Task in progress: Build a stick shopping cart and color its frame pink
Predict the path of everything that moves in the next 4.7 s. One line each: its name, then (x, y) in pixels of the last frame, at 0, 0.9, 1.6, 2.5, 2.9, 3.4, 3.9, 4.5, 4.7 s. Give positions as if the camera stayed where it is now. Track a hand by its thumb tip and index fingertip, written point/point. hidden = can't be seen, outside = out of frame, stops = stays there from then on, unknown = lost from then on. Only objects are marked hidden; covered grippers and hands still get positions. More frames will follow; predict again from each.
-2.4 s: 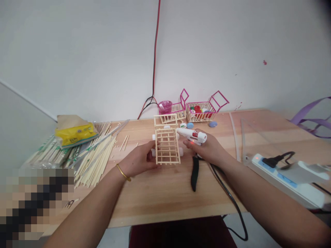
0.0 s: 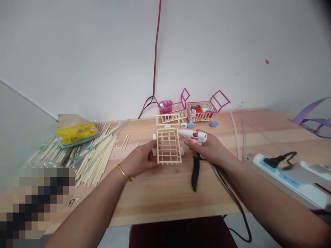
unpainted stick cart basket with handle: (169, 143) (167, 143) (168, 142) (167, 141) (164, 136) (152, 123) stops
white hot glue gun: (194, 136) (197, 138) (199, 138) (203, 133) (203, 133) (194, 140) (191, 141) stops
left hand: (158, 163)/(161, 149) (160, 167)/(160, 147) (160, 167)/(160, 148) (159, 164)/(159, 146) (159, 161)/(158, 141) (154, 148)/(148, 132) stops
right hand: (185, 141)/(190, 142) (190, 145)/(192, 147) (188, 146)/(194, 149) (192, 140)/(192, 139) (191, 140)/(194, 143) (184, 148)/(189, 149) (183, 148)/(185, 147) (183, 150)/(179, 145) (183, 150)/(181, 145)

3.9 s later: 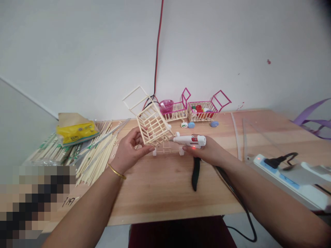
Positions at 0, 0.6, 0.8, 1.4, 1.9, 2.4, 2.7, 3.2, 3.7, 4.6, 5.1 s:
right hand: (183, 148)/(186, 147) (183, 150)/(180, 144) (183, 150)/(181, 145) (182, 152)/(183, 149) (182, 153)/(184, 152) (183, 152)/(187, 150) (183, 151)/(186, 150) (182, 154)/(183, 151) unknown

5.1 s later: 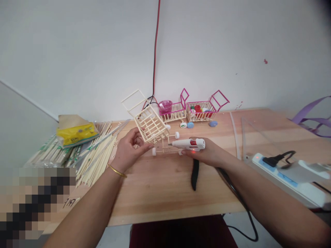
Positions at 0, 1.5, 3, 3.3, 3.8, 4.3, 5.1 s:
unpainted stick cart basket with handle: (151, 123) (151, 124) (150, 124) (151, 124) (151, 124) (152, 125) (164, 136)
white hot glue gun: (191, 144) (184, 143) (189, 140) stops
left hand: (152, 145)/(146, 131) (155, 144)/(147, 131) (154, 143)/(146, 130) (154, 143)/(146, 131) (154, 144)/(146, 131) (154, 145)/(147, 131) (156, 158)/(157, 142)
right hand: (182, 153)/(181, 148) (175, 149)/(182, 148) (179, 147)/(182, 147) (179, 147)/(179, 146) (179, 148)/(180, 146) (180, 147)/(182, 147) (188, 148)/(191, 141)

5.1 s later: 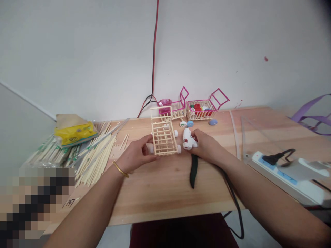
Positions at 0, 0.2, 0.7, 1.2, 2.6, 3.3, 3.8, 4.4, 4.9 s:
right hand: (188, 147)/(191, 140) (187, 148)/(191, 141) (188, 150)/(189, 143) (189, 150)/(189, 145) (179, 154)/(175, 139) (179, 153)/(174, 142) stops

